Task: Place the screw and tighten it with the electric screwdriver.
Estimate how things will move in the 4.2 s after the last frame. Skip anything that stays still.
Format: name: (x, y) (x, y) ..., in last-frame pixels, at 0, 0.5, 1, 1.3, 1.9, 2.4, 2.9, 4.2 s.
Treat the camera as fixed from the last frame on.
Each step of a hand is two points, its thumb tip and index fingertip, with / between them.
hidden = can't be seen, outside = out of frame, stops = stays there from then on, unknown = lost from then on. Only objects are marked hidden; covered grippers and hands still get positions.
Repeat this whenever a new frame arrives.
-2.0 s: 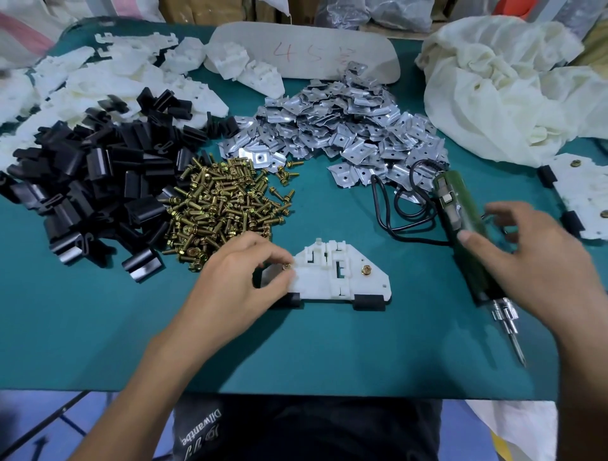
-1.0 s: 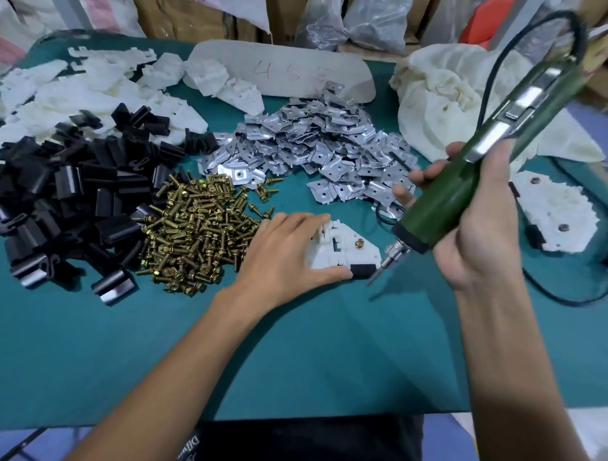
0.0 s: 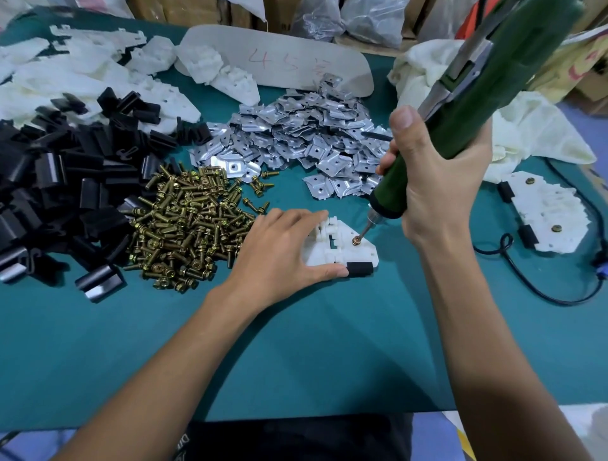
green electric screwdriver: (465, 114) (468, 112) (431, 96) (446, 99) (448, 99) (450, 102) (449, 100) (516, 120)
white plastic plate with clips and screws: (328, 247) (328, 247) (327, 247) (328, 246) (328, 246) (327, 247) (325, 247) (343, 267)
left hand: (347, 267)/(322, 211) (348, 267)/(322, 211) (348, 264)/(322, 211) (348, 267)/(322, 211) (348, 266)/(323, 211) (349, 266)/(323, 211) (346, 265)/(321, 210) (310, 274)/(361, 221)
right hand: (392, 98)/(424, 108) (401, 95)/(431, 101) (353, 128)/(372, 135) (371, 125)/(386, 140) (364, 125)/(384, 144) (373, 119)/(391, 146) (373, 117)/(392, 137) (440, 125)/(446, 141)

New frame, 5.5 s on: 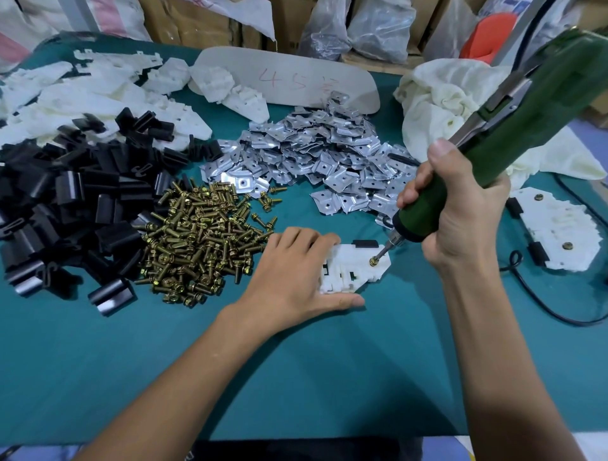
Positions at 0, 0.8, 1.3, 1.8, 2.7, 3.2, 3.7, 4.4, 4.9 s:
green electric screwdriver: (499, 144) (475, 129) (479, 131) (459, 128) (451, 142) (471, 234) (448, 270) (444, 273) (444, 273)
white plastic plate with clips and screws: (334, 267) (333, 267) (334, 266) (333, 265) (334, 267) (336, 270) (338, 277) (347, 253) (541, 221)
left hand: (365, 299)/(335, 239) (364, 294)/(333, 242) (362, 291)/(332, 240) (360, 287)/(330, 237) (357, 291)/(339, 240) (360, 302)/(336, 232) (357, 303)/(340, 247) (343, 253)/(355, 245) (338, 253)/(349, 248)
right hand: (424, 144)/(427, 167) (393, 145)/(408, 167) (398, 145)/(410, 166) (386, 150)/(400, 170) (375, 215)/(391, 198) (454, 236)/(456, 248) (430, 277)/(467, 293) (329, 297)/(341, 235) (589, 186)/outside

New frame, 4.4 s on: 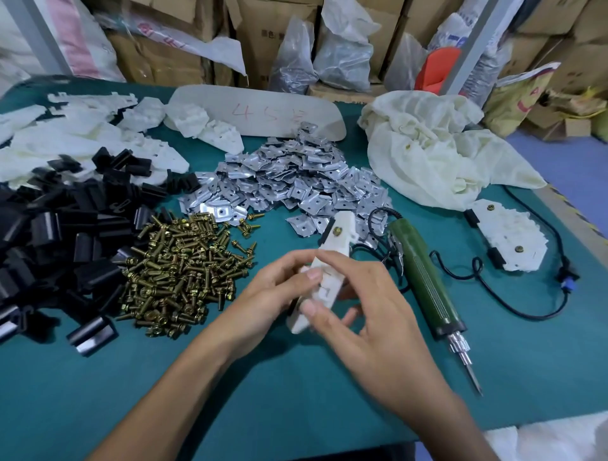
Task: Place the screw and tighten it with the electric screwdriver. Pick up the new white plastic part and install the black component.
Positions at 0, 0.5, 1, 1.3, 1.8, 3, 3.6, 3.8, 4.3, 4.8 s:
white plastic plate with clips and screws: (325, 272) (502, 227) (496, 236) (495, 231) (487, 229) stops
white plastic plate: (150, 154) (150, 154) (150, 154) (150, 154) (150, 154) (149, 150) (156, 144) (164, 108) (266, 228) (295, 263)
left hand: (319, 272)/(330, 263) (315, 272)/(325, 267) (308, 274)/(321, 268) (309, 274)/(323, 269) (298, 252)/(309, 247) (162, 169)/(142, 128) (174, 167)/(142, 119) (189, 138)/(149, 89) (283, 259)/(249, 203) (266, 304)/(277, 263)
right hand: (307, 314)/(314, 255) (520, 198)/(544, 183) (494, 227)/(508, 213) (477, 236)/(508, 211) (321, 243)/(320, 233) (289, 252)/(283, 248) (286, 259)/(282, 254) (287, 260)/(283, 254) (315, 225)/(300, 248) (318, 234)/(320, 225)

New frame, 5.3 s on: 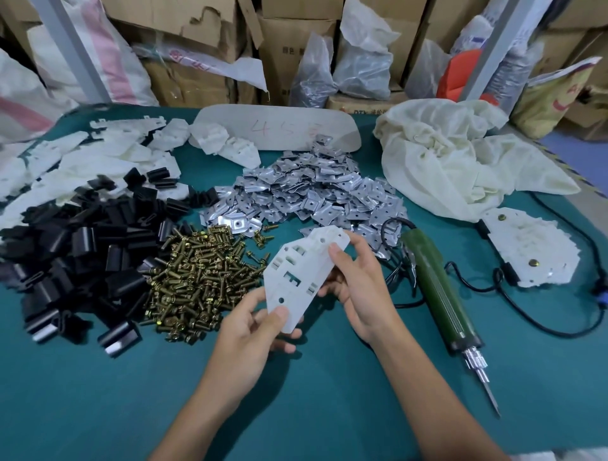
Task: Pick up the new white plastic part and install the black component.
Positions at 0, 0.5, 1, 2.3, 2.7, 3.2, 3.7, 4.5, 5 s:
white plastic plate: (300, 276) (305, 308) (301, 315) (301, 316) (302, 316) (301, 316) (300, 317) (302, 314) (305, 311)
black U-shaped clip: hidden hidden hidden hidden hidden hidden (76, 217) (325, 263) (324, 269)
left hand: (285, 308)/(288, 292) (270, 316)/(263, 337) (126, 230)/(109, 203) (129, 230)/(131, 226) (130, 221)/(120, 210) (92, 198)/(76, 191) (92, 214)/(81, 210) (288, 261)/(285, 256) (311, 294)/(290, 257)
right hand: (329, 245)/(327, 236) (312, 259)/(310, 240) (311, 270)/(309, 252) (308, 272)/(304, 265) (307, 273)/(304, 266) (305, 273)/(303, 266) (304, 274)/(301, 267) (336, 254)/(322, 250) (329, 260)/(317, 259)

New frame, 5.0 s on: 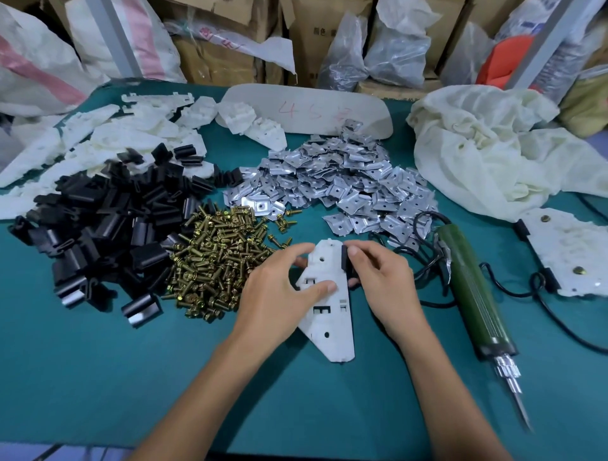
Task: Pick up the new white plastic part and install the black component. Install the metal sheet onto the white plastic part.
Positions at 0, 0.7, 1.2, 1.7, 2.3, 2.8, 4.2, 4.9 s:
white plastic plate: (326, 300) (328, 302) (329, 301) (332, 301) (335, 297) (301, 241) (306, 253) (332, 304)
black U-shaped clip: (347, 259) (344, 260) (339, 262) (341, 260) (345, 258) (307, 200) (317, 215) (346, 269)
black U-shaped clip: hidden hidden hidden (306, 263) (373, 240) (343, 257) (334, 282) (350, 330)
left hand: (332, 284)/(313, 244) (329, 282)/(318, 250) (327, 278)/(312, 247) (305, 249)/(311, 228) (355, 314)/(321, 245) (311, 243)/(296, 214) (311, 247)/(279, 210) (338, 279)/(319, 246)
right hand: (353, 250)/(341, 248) (345, 258)/(342, 247) (339, 254)/(344, 246) (315, 269)/(319, 263) (376, 244)/(375, 233) (344, 259)/(333, 242) (335, 255)/(341, 270) (360, 239)/(358, 247)

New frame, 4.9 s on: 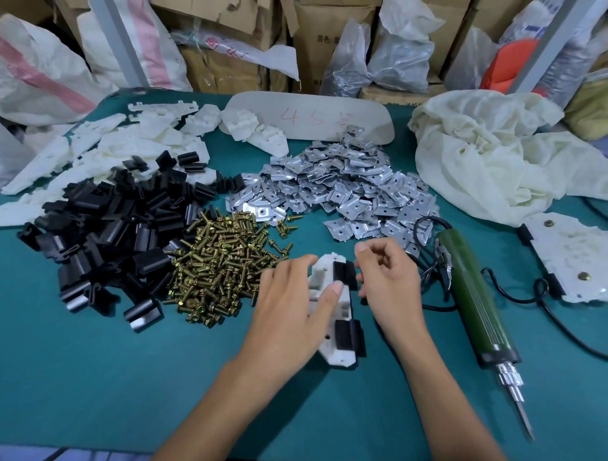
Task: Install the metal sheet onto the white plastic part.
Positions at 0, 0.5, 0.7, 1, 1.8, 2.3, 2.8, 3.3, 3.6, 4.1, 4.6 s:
white plastic plate: (332, 309) (326, 308) (326, 308) (326, 308) (326, 310) (327, 309) (328, 310) (329, 309) (329, 309) (331, 291) (320, 291)
black U-shaped clip: (345, 274) (345, 272) (345, 272) (345, 272) (349, 272) (348, 269) (347, 269) (346, 267) (345, 267) (356, 254) (348, 254)
black U-shaped clip: (349, 336) (350, 335) (350, 335) (350, 335) (350, 335) (350, 335) (353, 336) (355, 334) (354, 335) (350, 327) (338, 328)
small square metal sheet: hidden hidden hidden (317, 223) (330, 266) (328, 265) (326, 267) (325, 266) (325, 266) (338, 251) (329, 251)
left hand: (337, 284)/(318, 251) (359, 233)/(323, 209) (354, 231)/(321, 206) (322, 232)/(307, 200) (323, 280)/(345, 230) (319, 282)/(343, 232) (321, 280)/(340, 230) (321, 283)/(335, 231) (319, 281)/(335, 232) (326, 269)/(317, 250) (325, 263)/(324, 268)
right hand: (359, 244)/(357, 252) (365, 239)/(362, 248) (364, 240)/(361, 248) (365, 248)/(363, 256) (358, 260)/(348, 263) (353, 262)/(344, 259) (349, 264)/(344, 258) (348, 262)/(342, 256) (347, 263)/(343, 256) (351, 253)/(356, 242) (344, 253)/(349, 242)

